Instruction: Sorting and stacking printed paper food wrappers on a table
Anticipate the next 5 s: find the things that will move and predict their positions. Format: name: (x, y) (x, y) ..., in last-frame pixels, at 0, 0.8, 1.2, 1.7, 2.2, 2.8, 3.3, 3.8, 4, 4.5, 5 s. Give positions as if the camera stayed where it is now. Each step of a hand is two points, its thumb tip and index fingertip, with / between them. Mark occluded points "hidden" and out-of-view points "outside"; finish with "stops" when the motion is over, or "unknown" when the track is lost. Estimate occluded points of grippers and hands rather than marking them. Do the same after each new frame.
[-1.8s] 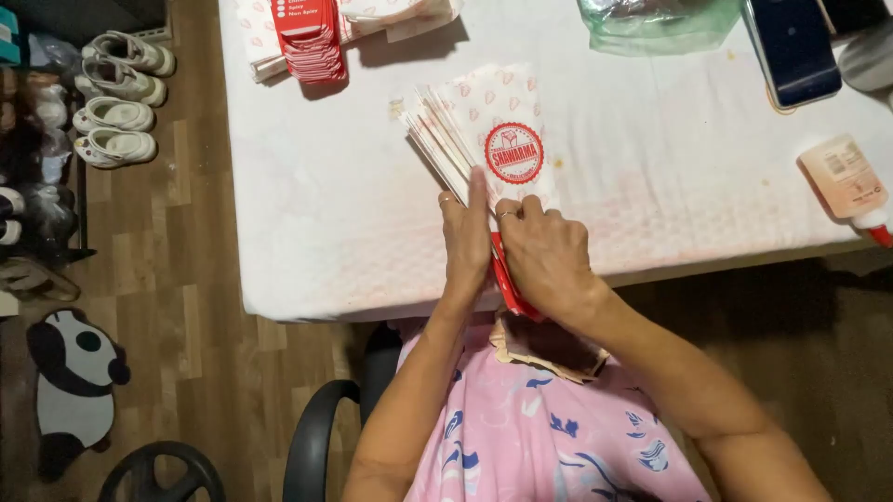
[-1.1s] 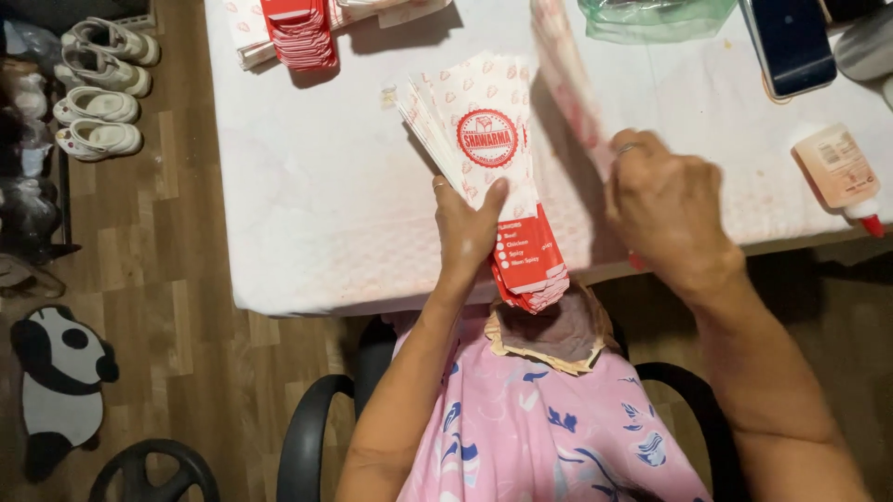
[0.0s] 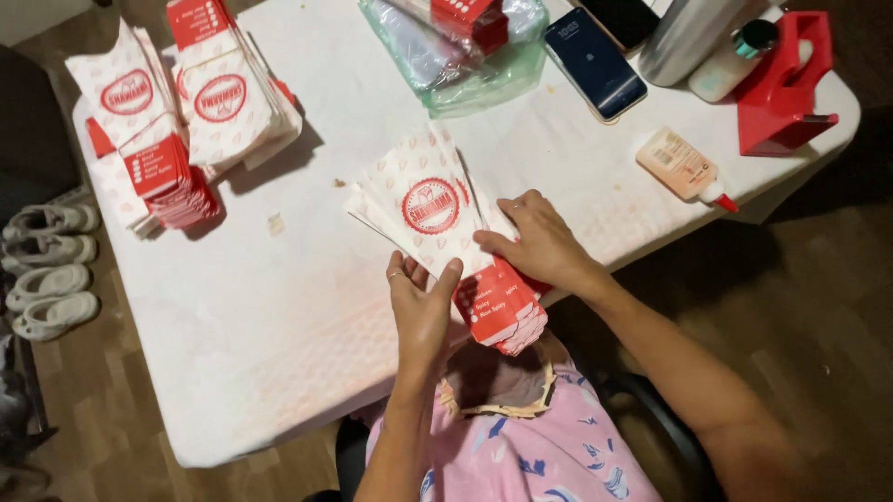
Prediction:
stack of red and white shawarma wrappers: (449, 237) (466, 224) (466, 224) (466, 224) (466, 224) (455, 231) (448, 238) (431, 243) (429, 244) (449, 237) (476, 243)
left hand: (466, 262)/(399, 257) (455, 243)/(492, 203) (494, 226)/(519, 201) (474, 275)/(522, 205) (490, 245)/(501, 216) (492, 231)/(503, 216) (449, 247)/(478, 215) (350, 270)/(326, 201) (392, 274)/(351, 208) (410, 273)/(356, 199) (453, 309)/(419, 211)
right hand: (477, 239)/(502, 205) (634, 81)/(658, 83) (623, 89)/(655, 90) (628, 98)/(638, 98) (633, 82)/(653, 97) (517, 225)/(534, 189) (486, 283)/(501, 251) (533, 251)/(511, 211) (514, 266)/(492, 189) (467, 297)/(471, 189) (515, 227)/(485, 225)

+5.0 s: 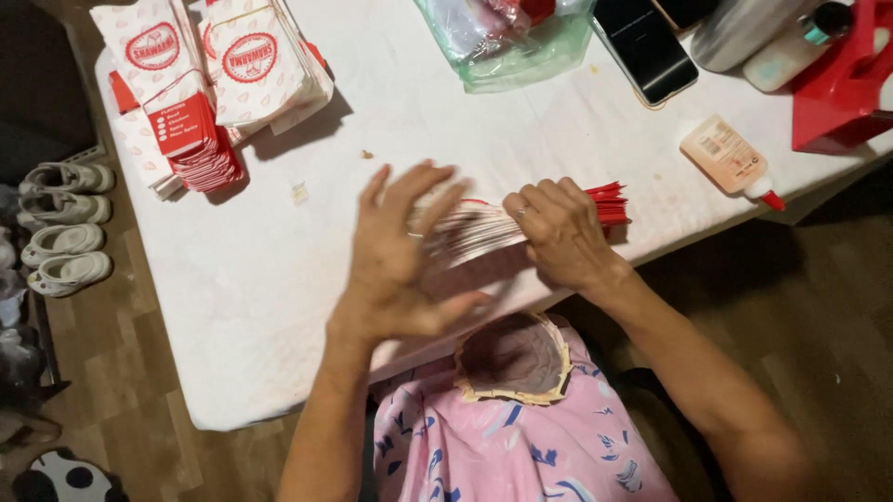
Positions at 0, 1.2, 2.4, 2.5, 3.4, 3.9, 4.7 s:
stack of red and white shawarma wrappers: (509, 226) (497, 189) (490, 156) (497, 157) (478, 150) (483, 168) (490, 133)
left hand: (490, 292)/(464, 186) (501, 257)/(411, 151) (467, 211)/(394, 132) (482, 209)/(394, 134) (468, 204)/(440, 172) (495, 232)/(444, 169) (491, 222)/(455, 178)
right hand: (549, 212)/(518, 207) (485, 307)/(460, 229) (478, 211)/(491, 196) (483, 205)/(494, 196) (474, 244)/(488, 173) (480, 260)/(550, 151) (493, 201)/(522, 149)

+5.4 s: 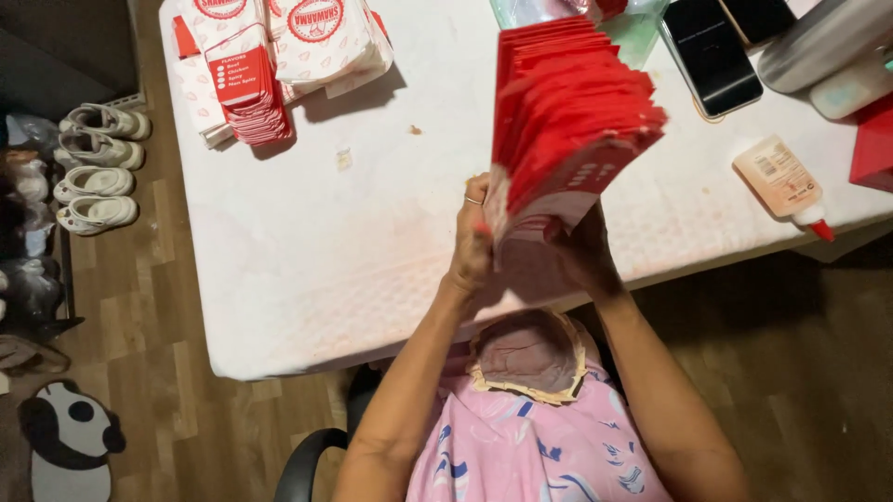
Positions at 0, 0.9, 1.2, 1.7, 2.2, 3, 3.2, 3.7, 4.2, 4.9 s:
stack of red and white shawarma wrappers: (558, 146) (484, 211) (498, 204) (525, 222) (529, 220) (529, 216) (523, 219) (525, 226) (566, 120) (563, 123)
left hand: (478, 229)/(517, 180) (424, 159)/(413, 142) (424, 154)/(398, 144) (426, 237)/(414, 200) (454, 262)/(434, 192) (497, 266)/(501, 168) (500, 268)/(500, 172) (466, 223)/(499, 180) (546, 209)/(448, 121) (545, 192)/(510, 126)
right hand: (546, 217)/(561, 182) (550, 274)/(547, 236) (567, 264)/(575, 233) (605, 240)/(611, 212) (584, 254)/(630, 193) (575, 277)/(687, 151) (565, 282)/(584, 167) (577, 236)/(534, 163) (547, 182)/(579, 145) (527, 204)/(578, 142)

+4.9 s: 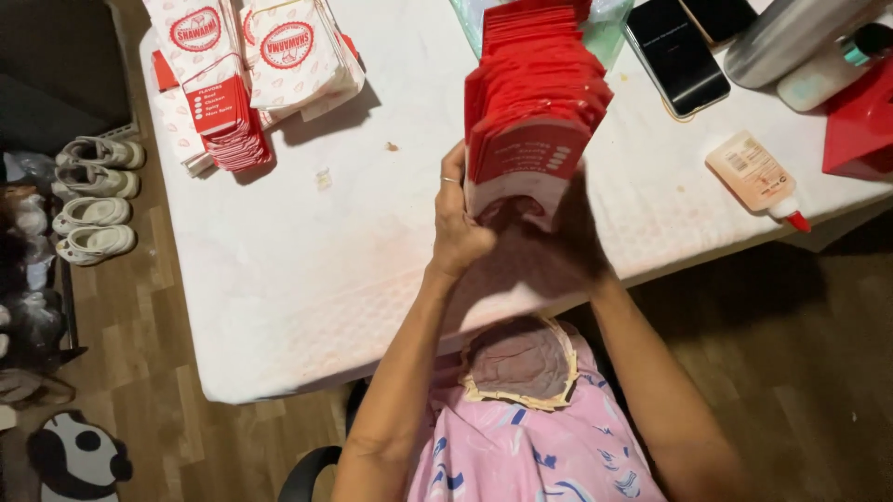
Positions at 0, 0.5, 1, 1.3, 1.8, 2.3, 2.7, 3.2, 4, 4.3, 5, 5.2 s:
stack of red and white shawarma wrappers: (530, 132) (442, 141) (468, 175) (478, 170) (454, 193) (450, 189) (464, 197) (444, 185) (480, 185) (478, 150) (471, 130) (467, 118)
left hand: (517, 201)/(477, 138) (448, 174)/(439, 164) (463, 201)/(453, 175) (485, 210)/(479, 186) (463, 192)/(468, 173) (458, 183)/(454, 189) (459, 188)/(449, 188) (464, 216)/(431, 161) (490, 226)/(406, 122) (472, 214)/(405, 121) (483, 192)/(415, 119) (482, 177)/(438, 124)
right hand: (502, 213)/(549, 149) (533, 212)/(544, 207) (622, 181)/(633, 161) (577, 198)/(598, 175) (565, 197)/(567, 171) (571, 192)/(574, 180) (677, 150)/(693, 141) (502, 207)/(522, 171) (509, 197)/(539, 128) (485, 204)/(517, 119) (480, 227)/(517, 115) (478, 186)/(495, 156)

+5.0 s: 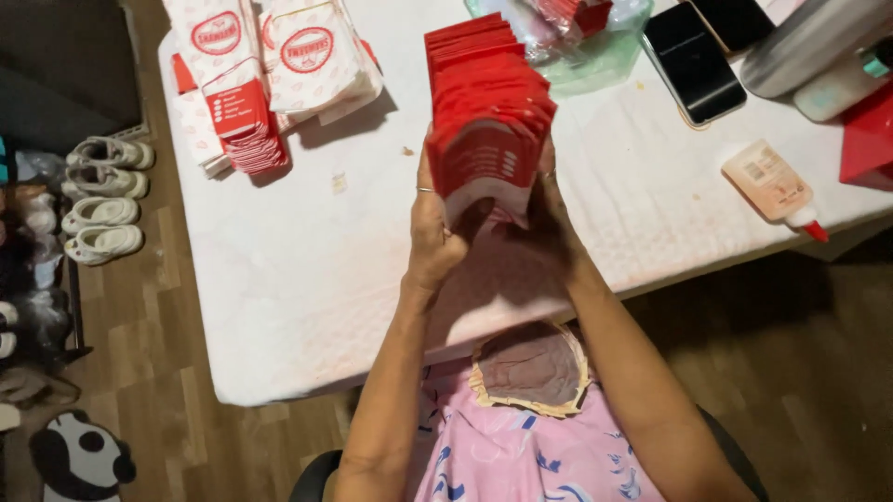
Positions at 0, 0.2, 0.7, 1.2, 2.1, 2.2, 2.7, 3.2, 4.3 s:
stack of red and white shawarma wrappers: (486, 139) (482, 128) (501, 150) (467, 183) (443, 215) (442, 219) (430, 233) (430, 213) (447, 250)
black smartphone with silver edge: (694, 64) (694, 64) (694, 64) (694, 64) (696, 62) (696, 62) (695, 54) (636, 84) (636, 84)
thin yellow rubber band: hidden hidden hidden hidden hidden hidden (733, 103) (613, 138) (470, 195)
left hand: (497, 201)/(431, 129) (496, 187)/(453, 134) (474, 210)/(465, 182) (451, 202)/(439, 206) (425, 229)/(418, 238) (423, 234)/(418, 242) (413, 250)/(408, 253) (414, 236)/(409, 239) (410, 267)/(436, 249)
right hand: (492, 236)/(531, 125) (491, 195)/(508, 165) (508, 203)/(526, 178) (651, 124)/(654, 115) (702, 138)/(698, 122) (694, 136)/(709, 108) (698, 131)/(711, 105) (623, 152)/(621, 109) (448, 285)/(448, 223)

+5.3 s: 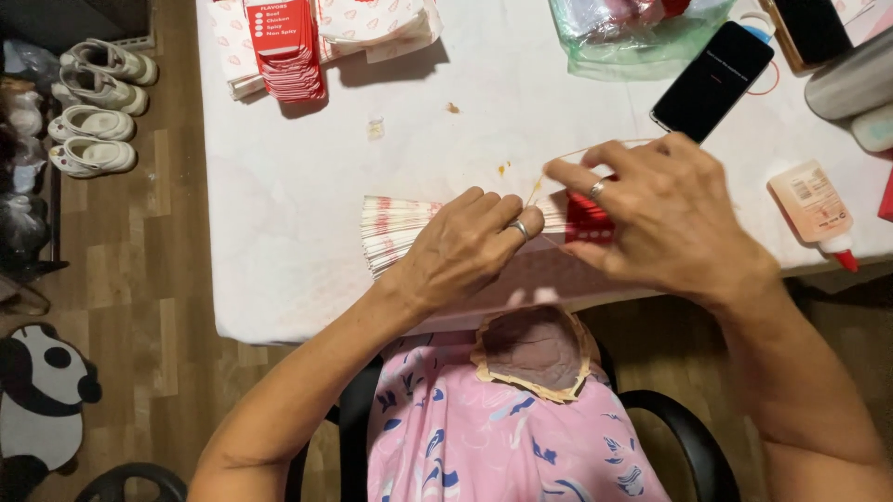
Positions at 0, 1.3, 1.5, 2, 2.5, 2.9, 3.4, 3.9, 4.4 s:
stack of red and white shawarma wrappers: (488, 227) (590, 155) (545, 145) (631, 169) (577, 165) (542, 131) (642, 92) (851, 93) (828, 102)
thin yellow rubber band: (561, 160) (578, 227) (493, 204) hidden hidden hidden (655, 101) (845, 102) (827, 106)
left hand: (521, 250)/(531, 219) (474, 216)/(480, 225) (489, 174)/(454, 198) (559, 229)/(524, 243) (527, 208)/(526, 183) (523, 175)/(522, 165) (654, 76)/(649, 73) outside outside
right hand: (561, 255)/(552, 168) (610, 257)/(631, 186) (578, 258)/(588, 248) (581, 224)/(618, 180) (541, 206)/(555, 192) (551, 244)/(591, 157) (646, 264)/(675, 263) (833, 205)/(866, 203) (840, 199)/(855, 198)

